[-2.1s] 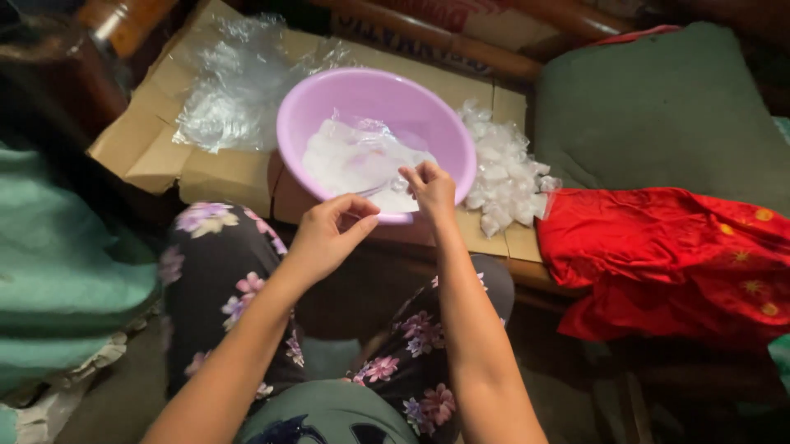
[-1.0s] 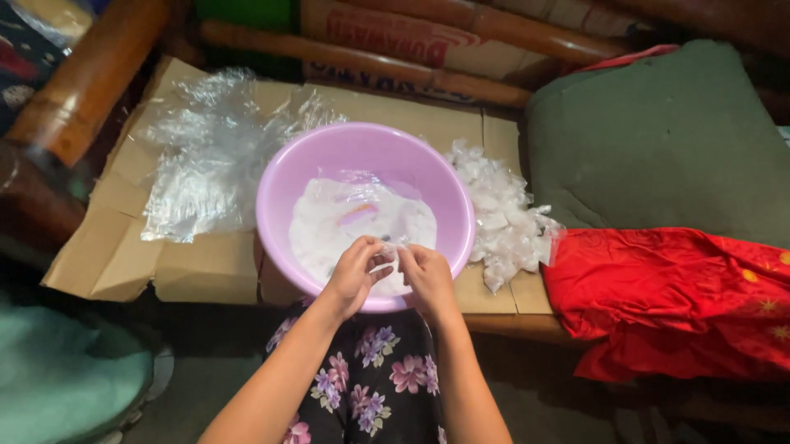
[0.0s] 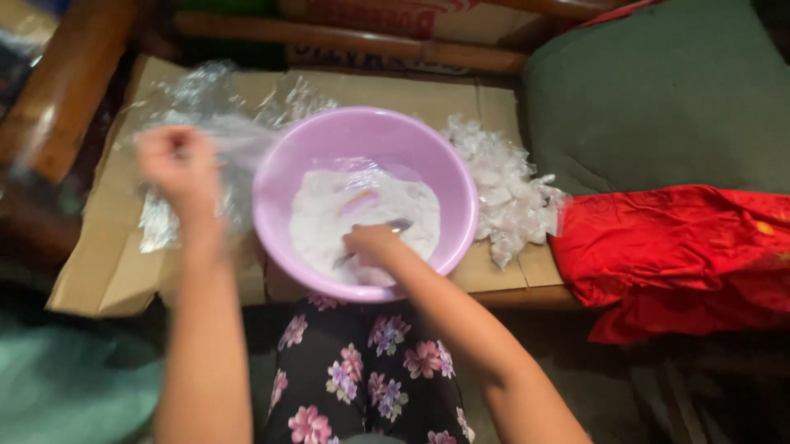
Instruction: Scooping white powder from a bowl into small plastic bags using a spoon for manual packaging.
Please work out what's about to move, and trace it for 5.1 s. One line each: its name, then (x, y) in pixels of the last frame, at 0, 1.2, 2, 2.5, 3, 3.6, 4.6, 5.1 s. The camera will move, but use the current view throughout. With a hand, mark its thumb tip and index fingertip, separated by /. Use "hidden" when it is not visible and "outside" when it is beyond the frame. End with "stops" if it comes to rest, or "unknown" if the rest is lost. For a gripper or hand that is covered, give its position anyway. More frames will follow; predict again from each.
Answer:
metal spoon: (380, 234) (373, 201) (341, 151) (376, 240) stops
small clear plastic bag: (232, 139) (296, 209) (344, 208) (335, 189) (334, 156) (350, 232) (363, 240) (480, 188)
left hand: (198, 140)/(196, 137) (291, 186)/(288, 186) (345, 174)/(341, 173) (324, 151)/(324, 153) (371, 187)/(354, 170) (346, 230)/(351, 217) (344, 229)/(319, 198) (170, 239)/(169, 230)
right hand: (357, 259)/(352, 252) (386, 183)/(385, 192) (349, 158)/(354, 160) (378, 236)/(384, 211) (318, 136)/(325, 132) (365, 217)/(369, 206) (384, 230)/(376, 220) (459, 188)/(475, 170)

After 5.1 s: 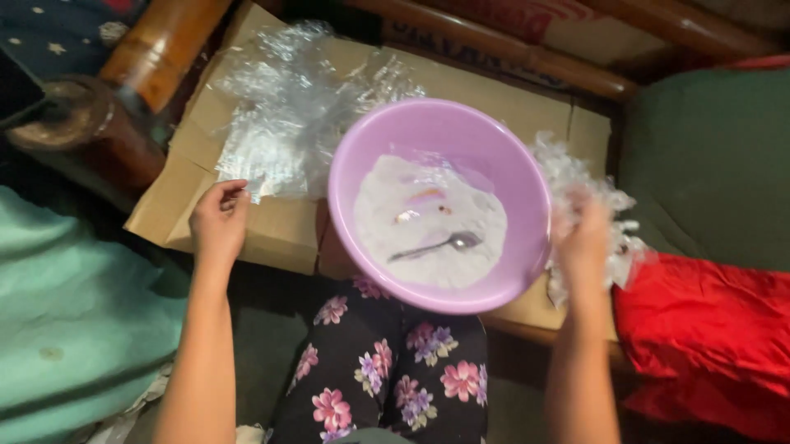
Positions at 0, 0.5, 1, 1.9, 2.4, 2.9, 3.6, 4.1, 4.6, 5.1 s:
small clear plastic bag: hidden (275, 135) (301, 57) (343, 225) (278, 292) (232, 264) (330, 289) (367, 308) (377, 315) (377, 307)
small clear plastic bag: hidden hidden hidden (367, 266) (311, 259) (301, 210) hidden hidden hidden hidden
left hand: (247, 194)/(248, 185) (307, 151)/(310, 148) (278, 51)/(283, 70) (278, 144)/(292, 156) (258, 276)/(266, 260) (213, 236)/(235, 231) (293, 279)/(289, 242) (347, 299)/(340, 298) (378, 321)/(374, 319) (362, 318)/(357, 314)
right hand: (546, 216)/(567, 201) (446, 267)/(449, 261) (444, 266)/(447, 263) (385, 242)/(384, 252) (306, 213)/(308, 214) (286, 183)/(296, 174) (339, 320)/(356, 314) (365, 337)/(396, 296) (379, 330)/(390, 334) (392, 312)/(388, 304)

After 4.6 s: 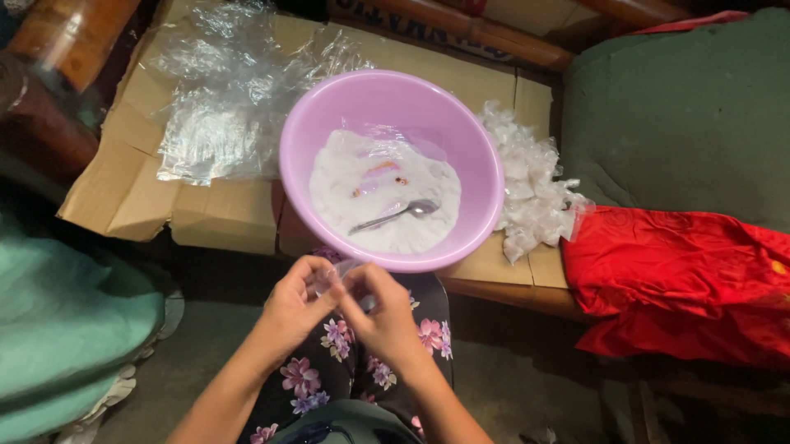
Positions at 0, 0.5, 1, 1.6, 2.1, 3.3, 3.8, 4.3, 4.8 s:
metal spoon: (396, 215) (396, 215) (403, 215) (441, 178) (432, 166) hidden (393, 192) stops
small clear plastic bag: (336, 277) (336, 272) (62, 237) (300, 179) (364, 183) (384, 160) (379, 139) (429, 173) (363, 157)
left hand: (338, 284)/(334, 284) (322, 284)/(317, 280) outside (285, 149)/(281, 153) (357, 154)/(350, 153) (373, 127)/(376, 131) (402, 177)/(366, 119) (413, 172)/(423, 171) (367, 148)/(371, 143)
right hand: (337, 289)/(348, 291) (351, 274)/(347, 267) (385, 224)/(381, 228) (452, 165)/(449, 174) (470, 155)/(457, 159) (437, 182)/(435, 181) (370, 133)/(383, 114) (387, 209)/(403, 186) (364, 178)/(382, 165)

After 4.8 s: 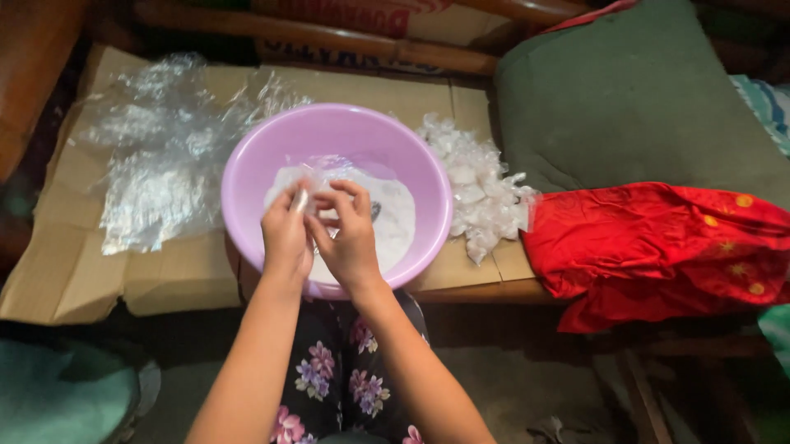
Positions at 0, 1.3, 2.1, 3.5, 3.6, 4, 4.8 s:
small clear plastic bag: (304, 197) (376, 218) hidden hidden hidden hidden hidden
small clear plastic bag: hidden hidden (213, 183) (308, 197) stops
left hand: (307, 187)/(310, 182) (363, 241)/(363, 237) (224, 181)/(220, 175) (273, 222)/(288, 218) stops
right hand: (308, 216)/(324, 201) (388, 198)/(386, 203) (367, 246)/(369, 227) (344, 300)/(339, 280) (346, 300)/(341, 283) (346, 292)/(342, 278) (345, 292)/(338, 276)

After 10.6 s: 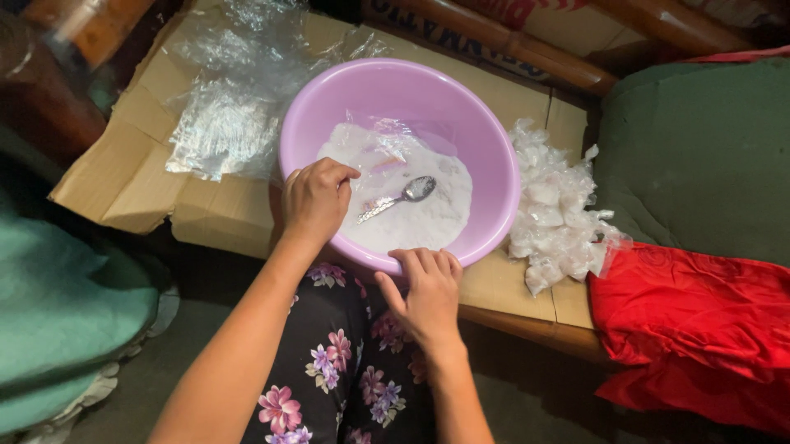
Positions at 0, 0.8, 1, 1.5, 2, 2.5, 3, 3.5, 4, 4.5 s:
metal spoon: (399, 199) (399, 202) (405, 201) (455, 191) (429, 170) (510, 168) (457, 128) (418, 203) (510, 125) (533, 112)
small clear plastic bag: (378, 160) (372, 161) (200, 88) (299, 175) (334, 177) (362, 195) (405, 193) (356, 143) (404, 170) (430, 141)
left hand: (345, 182)/(356, 179) (344, 175)/(346, 160) (148, 131)/(136, 120) (267, 163)/(281, 151) (324, 168)/(337, 150) (429, 191)/(433, 171) (421, 183)/(413, 159) (361, 146)/(362, 104) (408, 158)/(413, 124) (443, 134)/(436, 97)
right hand: (380, 277)/(393, 256) (396, 212)/(380, 207) (398, 215)/(391, 214) (455, 179)/(456, 184) (447, 162)/(440, 168) (513, 156)/(506, 158) (452, 143)/(459, 139) (420, 189)/(418, 196) (530, 107)/(517, 117) (530, 114)/(521, 123)

